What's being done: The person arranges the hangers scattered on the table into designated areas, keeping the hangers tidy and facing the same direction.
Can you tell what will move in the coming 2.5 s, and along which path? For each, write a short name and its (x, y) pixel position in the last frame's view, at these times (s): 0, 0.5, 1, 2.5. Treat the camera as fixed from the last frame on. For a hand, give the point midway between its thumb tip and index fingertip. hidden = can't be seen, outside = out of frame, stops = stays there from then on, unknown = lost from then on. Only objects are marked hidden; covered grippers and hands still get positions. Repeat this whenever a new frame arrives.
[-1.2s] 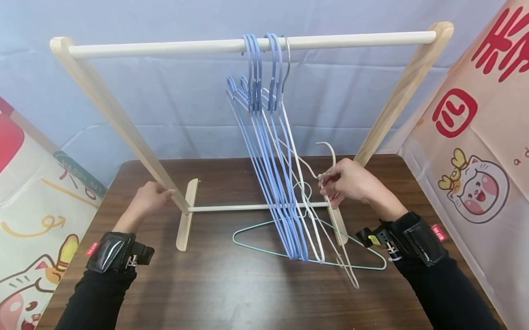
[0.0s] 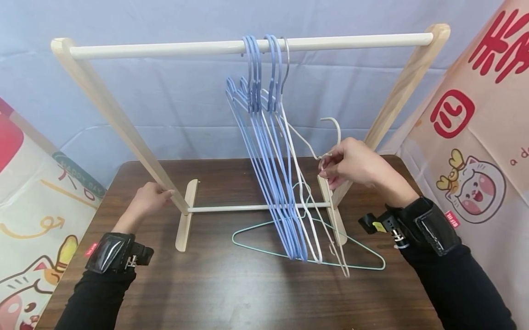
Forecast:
beige hanger: (322, 183) (322, 172) (323, 157) (306, 132)
right hand: (326, 173) (323, 162) (324, 148) (306, 119)

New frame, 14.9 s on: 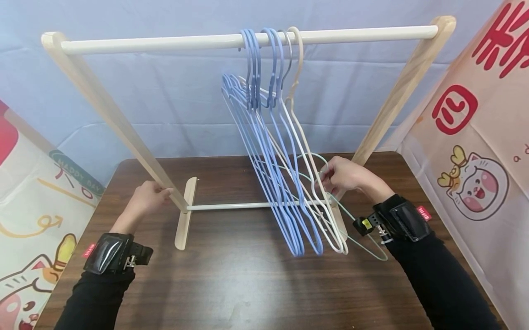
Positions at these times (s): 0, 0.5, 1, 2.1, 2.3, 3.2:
mint green hanger: (322, 194) (325, 189) (331, 182) (340, 159) (341, 150) hidden
right hand: (329, 187) (331, 182) (336, 175) (342, 148) (342, 140) unknown

